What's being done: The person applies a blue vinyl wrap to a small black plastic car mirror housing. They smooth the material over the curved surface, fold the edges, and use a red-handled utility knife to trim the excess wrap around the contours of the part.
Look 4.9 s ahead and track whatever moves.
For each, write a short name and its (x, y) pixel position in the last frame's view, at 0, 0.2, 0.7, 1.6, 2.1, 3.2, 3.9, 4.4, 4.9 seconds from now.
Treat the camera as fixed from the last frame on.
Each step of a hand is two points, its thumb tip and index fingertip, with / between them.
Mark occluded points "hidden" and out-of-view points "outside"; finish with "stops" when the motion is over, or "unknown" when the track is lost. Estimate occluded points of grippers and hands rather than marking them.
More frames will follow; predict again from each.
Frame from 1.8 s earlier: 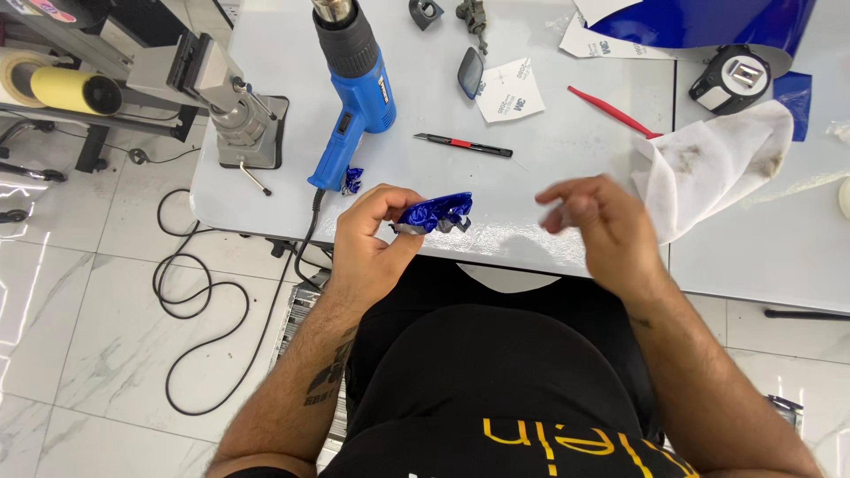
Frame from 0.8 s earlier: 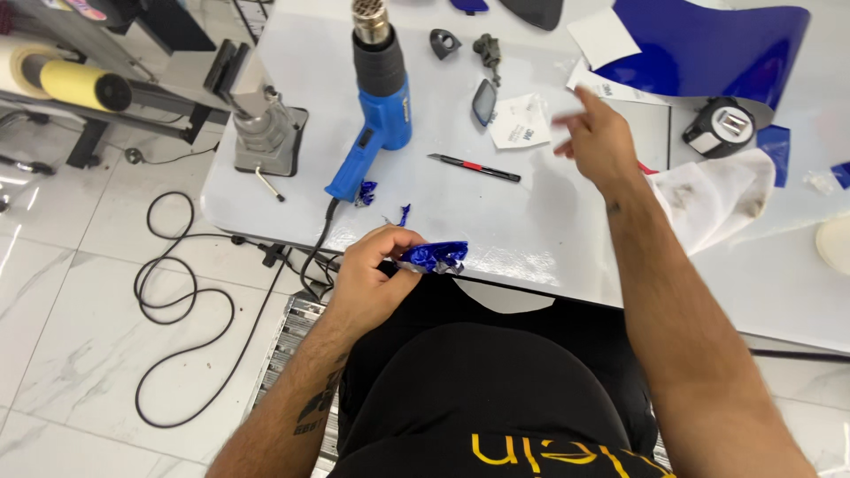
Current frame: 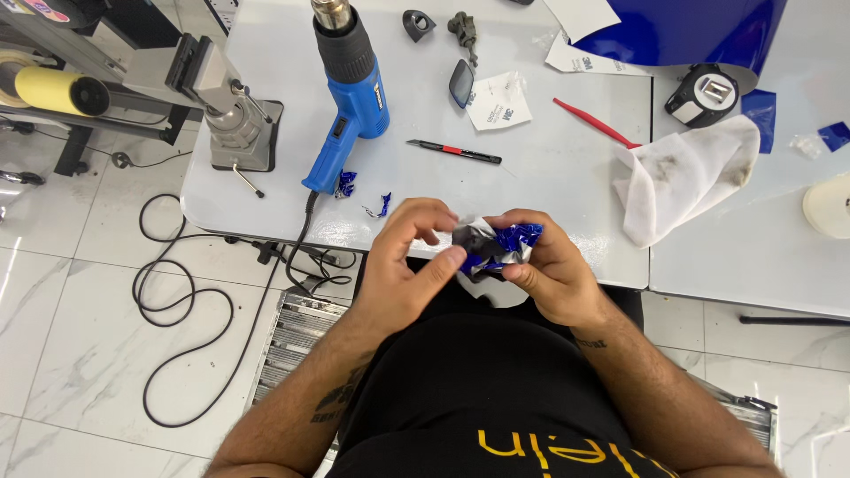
black mirror housing with blue vinyl wrap: (494, 246) (491, 251) (480, 249) (482, 222) (488, 229) (489, 243) (488, 244) (495, 230) (486, 236)
left hand: (467, 254)/(453, 226) (514, 274)/(482, 247) (483, 243)/(467, 244) (512, 273)/(481, 224) (497, 229)/(475, 233) (508, 252)/(498, 231) (485, 242)/(491, 226) (487, 249)/(486, 253) (486, 243)/(485, 212)
right hand: (500, 270)/(493, 219) (487, 279)/(487, 221) (486, 265)/(469, 234) (478, 247)/(486, 205) (469, 257)/(480, 214) (492, 267)/(490, 224) (499, 260)/(478, 223) (498, 248)/(479, 215) (504, 237)/(480, 208)

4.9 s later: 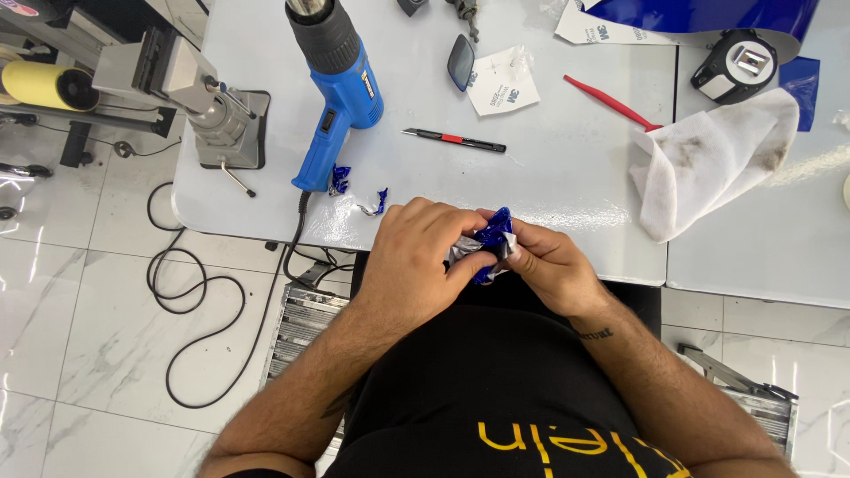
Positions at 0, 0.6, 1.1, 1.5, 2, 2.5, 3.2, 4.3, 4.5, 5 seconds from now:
black mirror housing with blue vinyl wrap: (487, 244) (489, 235) (492, 234) (482, 231) (497, 218) (483, 236) (490, 242) (505, 230) (497, 232) (511, 245)
left hand: (487, 255)/(485, 222) (478, 235)/(476, 237) (479, 228)/(481, 227) (490, 246)/(482, 220) (489, 217)/(487, 218) (467, 219)/(475, 218) (486, 216)/(489, 211) (493, 246)/(485, 234) (500, 237)/(496, 210) (484, 241)/(511, 239)
right hand: (507, 244)/(482, 211) (506, 237)/(510, 237) (506, 251)/(502, 225) (492, 233)/(500, 214) (495, 228)/(511, 216) (495, 226)/(500, 216) (503, 228)/(502, 220) (511, 223)/(506, 214) (501, 236)/(495, 217) (511, 244)/(504, 231)

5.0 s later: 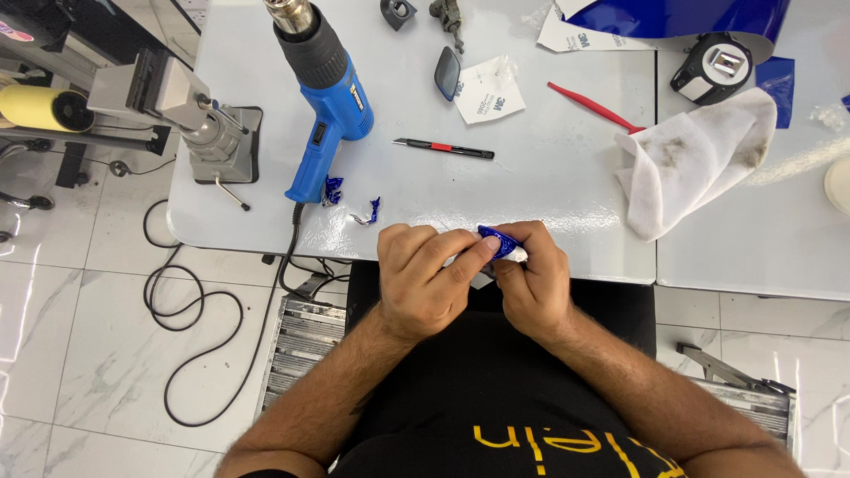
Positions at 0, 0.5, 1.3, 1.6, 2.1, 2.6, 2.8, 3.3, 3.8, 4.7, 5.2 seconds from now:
black mirror housing with blue vinyl wrap: (498, 247) (487, 244) (492, 248) (490, 246) (495, 245) (499, 250) (494, 240) (494, 228) (486, 236) (488, 238) (487, 262)
left hand: (470, 244)/(496, 241) (468, 239)/(492, 233) (474, 231)/(489, 230) (474, 236)/(483, 238) (471, 223)/(481, 212) (487, 222)/(482, 224) (485, 255)/(472, 217) (477, 239)/(485, 231) (462, 251)/(478, 250) (475, 233)/(470, 232) (479, 250)/(470, 280)
right hand: (499, 246)/(492, 234) (497, 243)/(486, 234) (499, 244)/(488, 234) (496, 242)/(487, 232) (506, 243)/(496, 234) (506, 247)/(495, 240) (508, 241)/(493, 230) (496, 231)/(478, 208) (490, 241)/(473, 226) (487, 229)/(484, 213) (489, 251)/(490, 228)

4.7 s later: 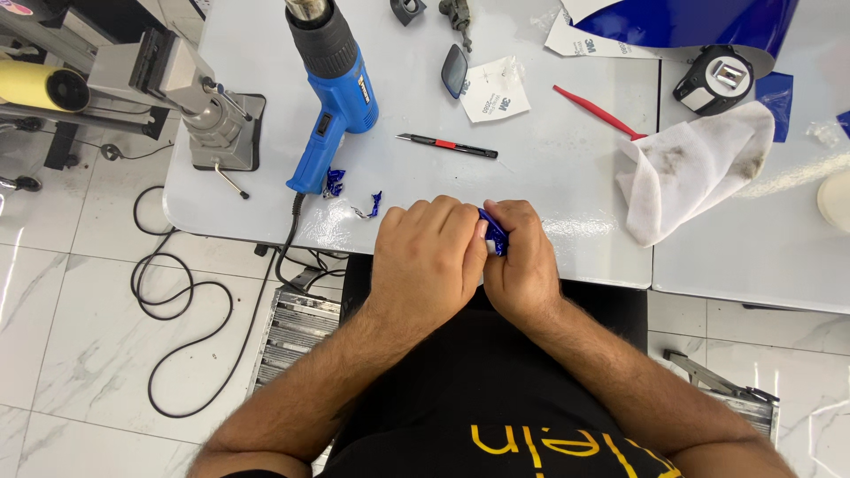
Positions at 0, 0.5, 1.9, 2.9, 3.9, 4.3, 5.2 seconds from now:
black mirror housing with blue vinyl wrap: (493, 234) (491, 258) (480, 256) (475, 258) (459, 236) (446, 220) (450, 224)
left hand: (481, 227)/(476, 226) (483, 245)/(473, 275) (461, 229)/(470, 228) (460, 249)/(485, 226) (453, 249)/(459, 215) (425, 225)/(438, 195) (440, 243)/(457, 202)
right hand: (491, 225)/(489, 208) (493, 246)/(495, 224) (477, 251)/(465, 257) (473, 257)/(456, 256) (459, 236)/(471, 241) (500, 223)/(482, 215) (460, 250)/(469, 238)

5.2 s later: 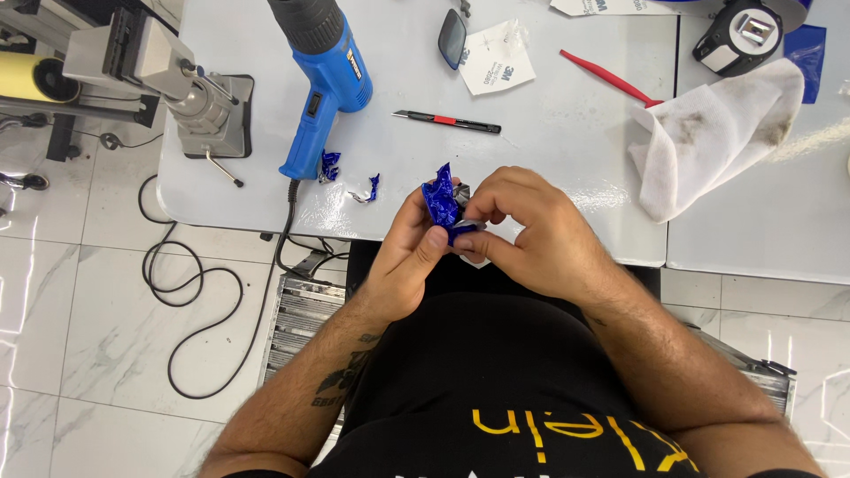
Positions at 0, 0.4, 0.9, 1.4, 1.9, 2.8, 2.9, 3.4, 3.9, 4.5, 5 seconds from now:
black mirror housing with blue vinyl wrap: (449, 208) (452, 217) (451, 215) (492, 222) (481, 222) (478, 242) (481, 243) (472, 228) (461, 219) (465, 215) (490, 205)
left hand: (439, 229)/(456, 184) (441, 236)/(450, 191) (454, 242)/(437, 186) (503, 247)/(480, 196) (465, 258)/(456, 227) (468, 220)/(471, 223) (468, 220)/(472, 225) (463, 231)/(463, 232) (459, 237)/(465, 217) (477, 242)/(470, 241) (496, 265)/(494, 246)
right hand: (460, 235)/(469, 223) (469, 228)/(476, 191) (461, 246)/(467, 181) (473, 245)/(481, 183) (480, 250)/(469, 189) (463, 254)/(464, 198) (462, 256)/(460, 203) (459, 245)/(459, 194) (454, 232)/(456, 192) (460, 220)/(470, 191) (486, 206)/(507, 196)

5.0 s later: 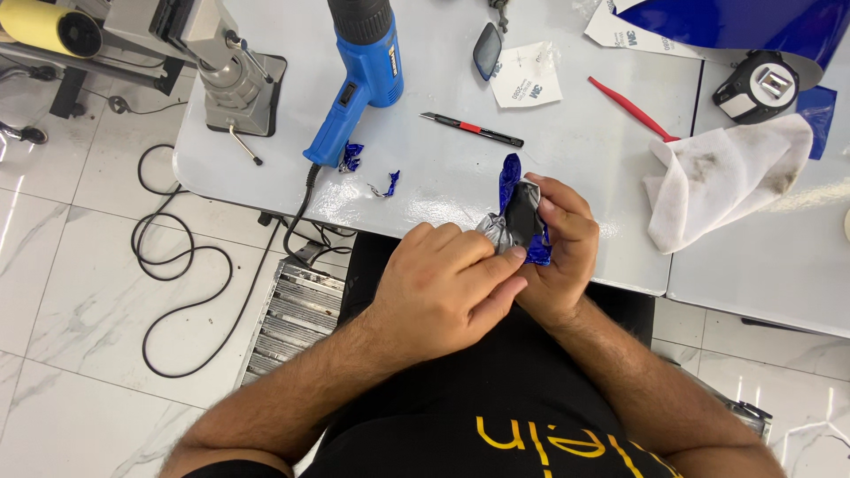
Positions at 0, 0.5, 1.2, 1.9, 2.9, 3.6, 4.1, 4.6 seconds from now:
black mirror housing with blue vinyl wrap: (521, 215) (521, 223) (511, 235) (506, 229) (489, 251) (494, 223) (483, 223) (468, 225)
left hand: (520, 273)/(521, 255) (519, 271)/(521, 263) (510, 278)/(505, 278) (478, 227)/(485, 222) (472, 232)/(476, 215) (475, 227)/(481, 220) (482, 229)/(491, 226) (441, 214)/(444, 219)
right hand: (513, 216)/(537, 209) (510, 225)/(537, 216) (489, 247)/(527, 222) (494, 245)/(508, 181) (509, 264)/(484, 235) (493, 225)/(500, 215) (501, 226)/(498, 226) (616, 110)/(637, 104)

